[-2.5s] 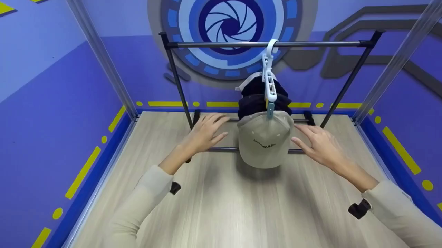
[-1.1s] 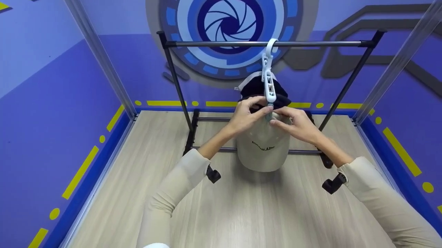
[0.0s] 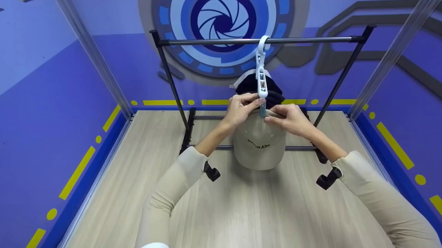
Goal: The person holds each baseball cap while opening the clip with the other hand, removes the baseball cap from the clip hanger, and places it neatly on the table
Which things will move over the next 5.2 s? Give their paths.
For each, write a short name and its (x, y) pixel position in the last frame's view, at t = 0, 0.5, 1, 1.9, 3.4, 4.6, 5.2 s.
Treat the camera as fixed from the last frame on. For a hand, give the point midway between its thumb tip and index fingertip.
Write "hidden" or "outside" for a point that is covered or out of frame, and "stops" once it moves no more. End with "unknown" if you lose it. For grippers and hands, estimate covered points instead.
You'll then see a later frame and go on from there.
beige Colorado baseball cap: (259, 141) (267, 148) (272, 160) (293, 171) (303, 167) (304, 172) (304, 172)
left hand: (266, 100) (269, 102) (265, 104) (200, 116) (183, 131) (203, 126) (249, 97)
right hand: (268, 123) (268, 128) (268, 136) (296, 152) (319, 146) (312, 132) (280, 107)

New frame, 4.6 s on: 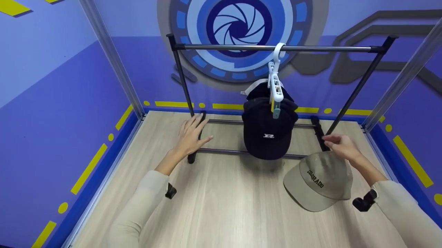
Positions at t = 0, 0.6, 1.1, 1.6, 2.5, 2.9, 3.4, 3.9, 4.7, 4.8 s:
navy baseball cap with R logo: (269, 130) (269, 130) (270, 131) (266, 132) (270, 133) (269, 136) (271, 142) (276, 151) (284, 164) (284, 168)
left hand: (213, 130) (261, 104) (276, 94) (274, 94) (277, 97) (275, 96) (280, 97) (280, 97) (216, 111) (207, 115)
right hand: (325, 142) (292, 115) (281, 109) (276, 111) (279, 112) (278, 117) (274, 117) (274, 128) (273, 140) (274, 141)

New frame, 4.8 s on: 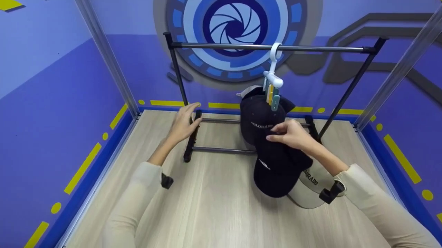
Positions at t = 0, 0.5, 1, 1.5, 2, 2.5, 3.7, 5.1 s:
navy baseball cap with R logo: (280, 165) (273, 168) (275, 175) (284, 176) (289, 178) (294, 177) (300, 179) (300, 179)
dark gray Colorado baseball cap: (259, 119) (259, 119) (259, 119) (259, 119) (259, 119) (259, 119) (259, 119) (274, 123)
left hand: (204, 113) (192, 129) (190, 133) (189, 136) unknown
right hand: (270, 139) (271, 146) (283, 156) (300, 158) (309, 161) (316, 161) (296, 126) (270, 105)

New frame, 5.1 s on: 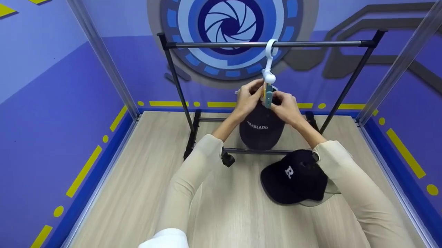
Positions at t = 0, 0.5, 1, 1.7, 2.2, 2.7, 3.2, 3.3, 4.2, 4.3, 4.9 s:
dark gray Colorado baseball cap: (261, 124) (262, 125) (266, 131) (267, 139) (270, 142) (274, 148) (271, 161) (268, 163) (272, 173) (274, 175) (276, 177)
left hand: (269, 85) (268, 84) (267, 85) (264, 87) (236, 94) (198, 111) (191, 125) (191, 125) (187, 127) (188, 129) (189, 131)
right hand: (267, 103) (268, 104) (266, 112) (264, 114) (266, 120) (269, 124) (269, 138) (268, 142) (291, 156) (296, 159) (303, 160)

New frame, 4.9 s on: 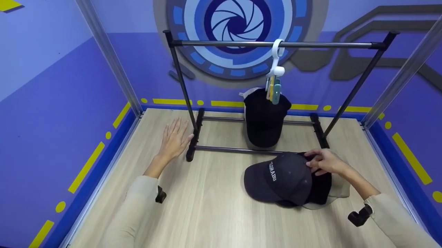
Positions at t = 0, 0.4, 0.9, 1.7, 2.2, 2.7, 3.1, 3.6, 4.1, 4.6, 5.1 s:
left hand: (193, 130) (200, 132) (222, 129) (267, 86) (271, 84) stops
right hand: (307, 162) (310, 153) (296, 129) (277, 102) (275, 99) (275, 101) stops

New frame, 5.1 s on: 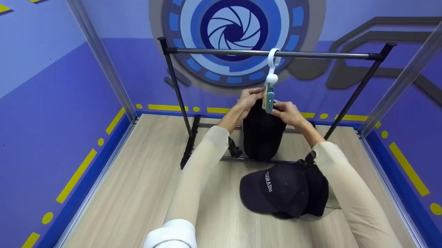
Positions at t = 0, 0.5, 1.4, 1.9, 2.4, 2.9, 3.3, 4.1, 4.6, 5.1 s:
plain black baseball cap: (264, 133) (265, 136) (267, 137) (267, 140) (264, 139) (263, 136) (257, 143) (245, 166) (241, 180) (245, 185)
left hand: (268, 94) (266, 96) (267, 95) (267, 95) (255, 95) (217, 105) (194, 116) (183, 132) (185, 141) (190, 145)
right hand: (272, 114) (271, 115) (271, 117) (264, 120) (263, 120) (258, 115) (253, 119) (247, 141) (248, 160) (263, 170)

